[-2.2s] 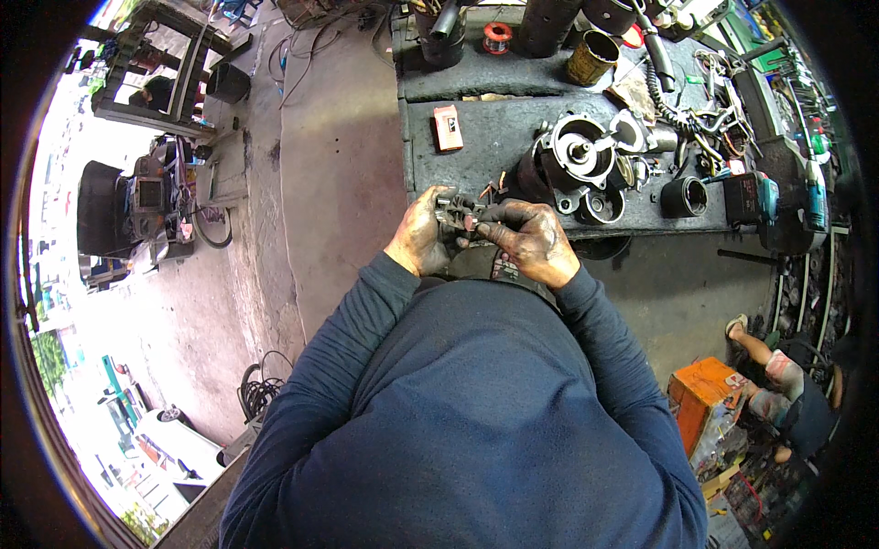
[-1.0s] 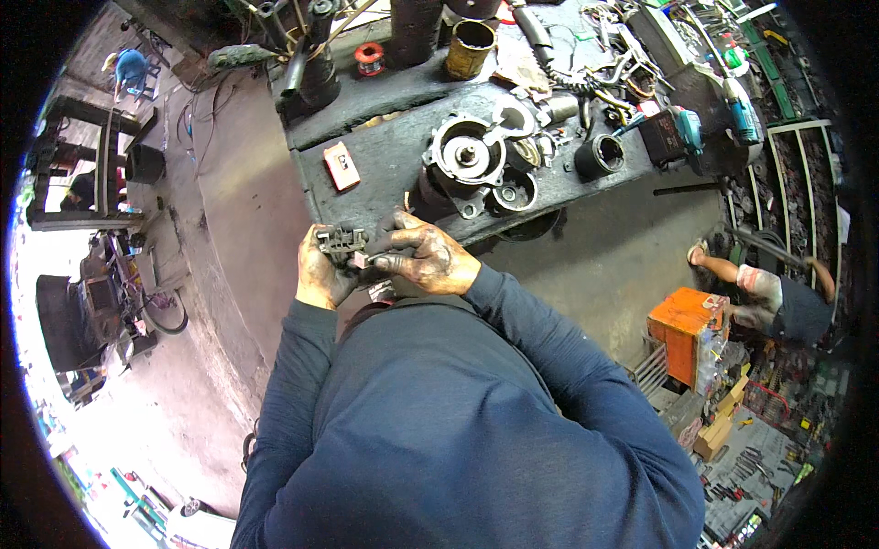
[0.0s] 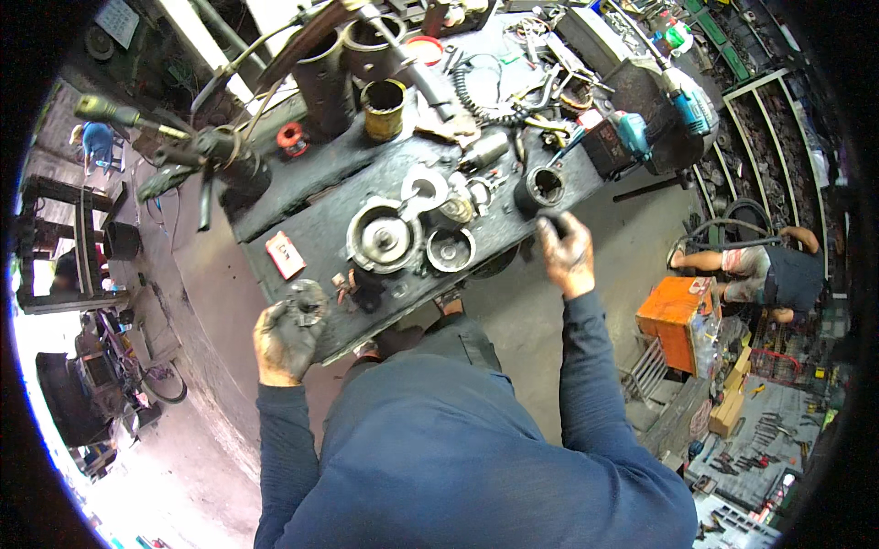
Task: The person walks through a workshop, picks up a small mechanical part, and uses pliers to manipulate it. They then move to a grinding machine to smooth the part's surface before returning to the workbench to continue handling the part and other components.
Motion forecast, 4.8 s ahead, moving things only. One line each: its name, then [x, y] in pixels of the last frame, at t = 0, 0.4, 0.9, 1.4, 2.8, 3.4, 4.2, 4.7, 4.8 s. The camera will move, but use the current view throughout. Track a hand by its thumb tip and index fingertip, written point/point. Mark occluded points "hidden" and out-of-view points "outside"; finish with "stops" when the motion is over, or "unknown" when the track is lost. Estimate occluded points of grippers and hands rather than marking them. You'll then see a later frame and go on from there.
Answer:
round metal brush holder plate: [305, 302] [307, 306] [327, 364] [493, 253] [676, 131] [681, 124] [687, 99] stops
flat metal file with dark handle: hidden hidden hidden hidden hidden [667, 14] [676, 9] [690, 11] [695, 14]
left hand: [276, 303]/[297, 289] [275, 324]/[286, 297] [324, 381]/[306, 345] [502, 283]/[496, 242] [680, 130]/[672, 123] [682, 121]/[673, 116] [689, 97]/[681, 93] stops
right hand: [538, 224]/[541, 217] [523, 118]/[522, 109] [455, 78]/[454, 72] [599, 240]/[602, 231] [705, 124]/[704, 116] [670, 12]/[668, 5] [680, 11]/[679, 0] [700, 8]/[699, 5] [706, 12]/[705, 8]

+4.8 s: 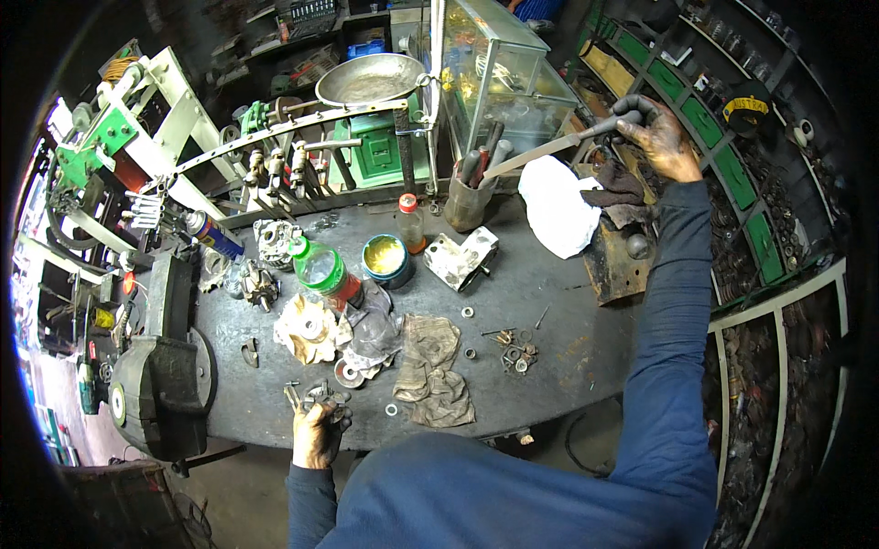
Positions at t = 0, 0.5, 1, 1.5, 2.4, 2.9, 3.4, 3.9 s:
round metal brush holder plate: [324, 404] [284, 363] [239, 425] [209, 488] [175, 518] [164, 503] [137, 494] [111, 461]
flat metal file with dark handle: [563, 143] [459, 306] [302, 438] [249, 499] [201, 515] [170, 501] [138, 494] [111, 460]
left hand: [327, 402]/[323, 390] [259, 360]/[275, 338] [225, 425]/[230, 417] [194, 486]/[189, 474] [165, 520]/[162, 509] [152, 500]/[156, 496] [128, 491]/[131, 489] [103, 459]/[107, 459]
right hand: [615, 123]/[613, 112] [465, 386]/[459, 364] [342, 459]/[332, 443] [275, 520]/[265, 504] [209, 525]/[208, 518] [174, 508]/[183, 507] [139, 499]/[147, 501] [113, 464]/[120, 465]

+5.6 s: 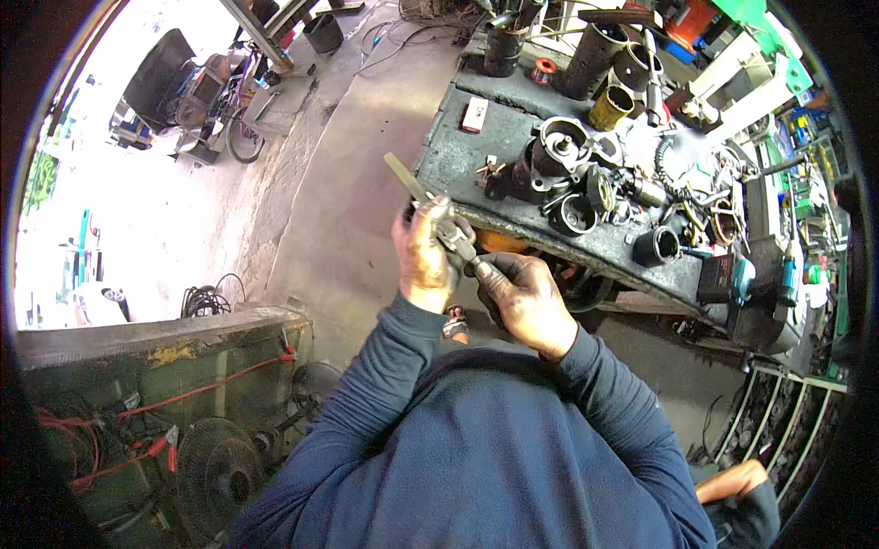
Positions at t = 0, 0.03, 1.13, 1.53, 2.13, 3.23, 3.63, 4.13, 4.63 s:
round metal brush holder plate: [448, 231] [444, 225] [530, 140] [490, 129] [504, 139] [501, 143] [504, 135] [504, 134] [519, 150]
flat metal file with dark handle: [442, 224] [454, 233] [578, 184] [589, 199] [579, 202] [570, 203] [567, 202] [553, 182] [554, 175]
left hand: [409, 194]/[419, 198] [409, 191]/[418, 194] [521, 123]/[531, 131] [463, 113]/[494, 102] [483, 124]/[518, 101] [463, 133]/[496, 106] [467, 124]/[504, 97] [469, 123]/[508, 106] [486, 130]/[516, 126]
right hand: [481, 281]/[477, 289] [487, 282]/[484, 286] [601, 203]/[593, 209] [633, 245]/[634, 248] [631, 250]/[632, 239] [622, 250]/[620, 248] [612, 251]/[613, 247] [594, 233]/[600, 238] [587, 219]/[588, 226]

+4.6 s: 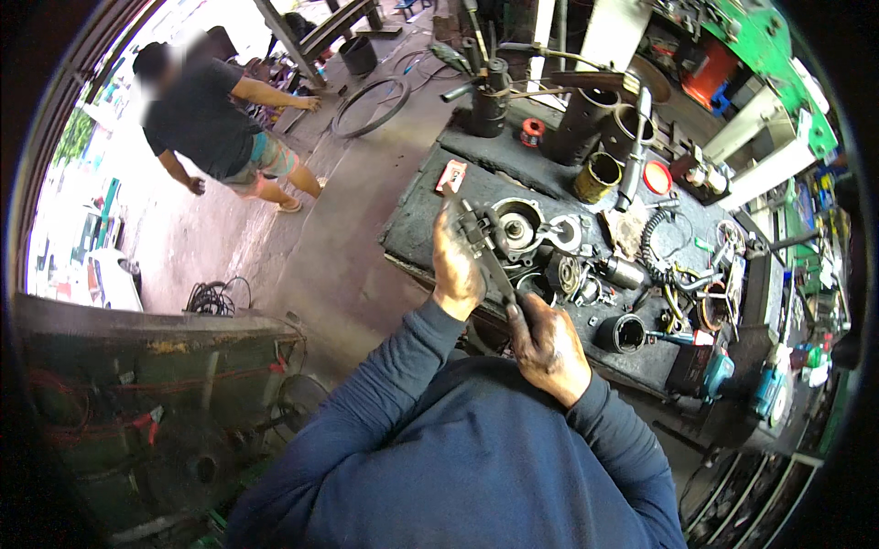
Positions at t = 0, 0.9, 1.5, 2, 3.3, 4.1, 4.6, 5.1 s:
round metal brush holder plate: [468, 231] [472, 246] [453, 215] [464, 208] [421, 210] [406, 215] [407, 217] [386, 215]
flat metal file with dark handle: [492, 264] [479, 264] [473, 257] [475, 250] [460, 249] [478, 279] [459, 263] [442, 260]
left hand: [436, 208]/[469, 204] [439, 213]/[463, 219] [449, 205]/[465, 207] [451, 193]/[464, 193] [391, 195]/[428, 188] [374, 197]/[405, 197] [376, 201]/[406, 195] [356, 199]/[390, 191]
right hand: [515, 313]/[521, 318] [492, 293]/[497, 296] [495, 288]/[502, 292] [493, 278]/[500, 284] [478, 281]/[483, 275] [522, 340]/[533, 341] [500, 315]/[511, 322] [485, 310]/[494, 314]

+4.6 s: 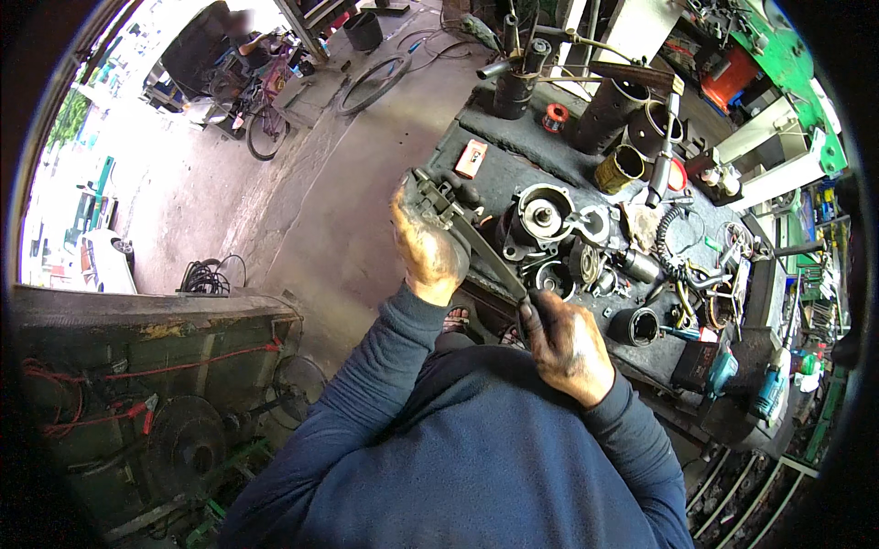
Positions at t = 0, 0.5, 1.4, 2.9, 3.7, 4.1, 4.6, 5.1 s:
round metal brush holder plate: [431, 200] [409, 197] [409, 186] [430, 193] [452, 196] [479, 214] [480, 204] [484, 204]
flat metal file with dark handle: [485, 251] [468, 248] [450, 231] [504, 268] [526, 280] [545, 273] [536, 283] [541, 275]
left hand: [398, 182]/[431, 177] [375, 179]/[414, 172] [387, 168]/[418, 167] [407, 165]/[436, 171] [424, 176]/[453, 173] [452, 180]/[475, 183] [459, 180]/[484, 179] [460, 176]/[486, 175]
right hand: [528, 307]/[537, 313] [514, 301]/[521, 305] [467, 268]/[477, 268] [541, 330]/[559, 321] [573, 332]/[588, 323] [581, 329]/[583, 324] [575, 336]/[580, 331] [574, 329]/[578, 324]

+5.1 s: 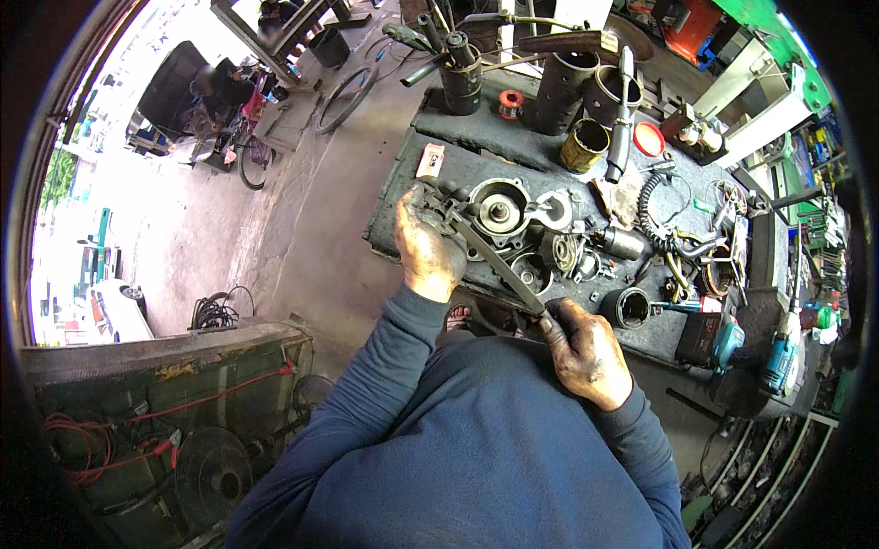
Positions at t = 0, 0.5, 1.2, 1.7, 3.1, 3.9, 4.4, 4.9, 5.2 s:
round metal brush holder plate: [437, 210] [446, 224] [445, 209] [428, 209] [450, 220] [471, 205] [479, 221] [459, 211] [436, 205]
flat metal file with dark handle: [505, 273] [494, 259] [492, 264] [491, 269] [475, 244] [501, 258] [493, 252] [492, 264] [468, 264]
left hand: [408, 187]/[434, 181] [420, 200]/[448, 187] [442, 201]/[456, 197] [422, 195]/[440, 198] [416, 192]/[430, 193] [437, 172]/[470, 174] [475, 184]/[493, 189] [456, 187]/[468, 193] [408, 176]/[424, 180]
right hand: [546, 324]/[552, 318] [534, 311]/[539, 313] [515, 300]/[517, 301] [521, 302]/[519, 300] [508, 278]/[514, 286] [523, 278]/[505, 287] [521, 279]/[502, 295] [515, 310]/[510, 303] [498, 307]/[498, 313]

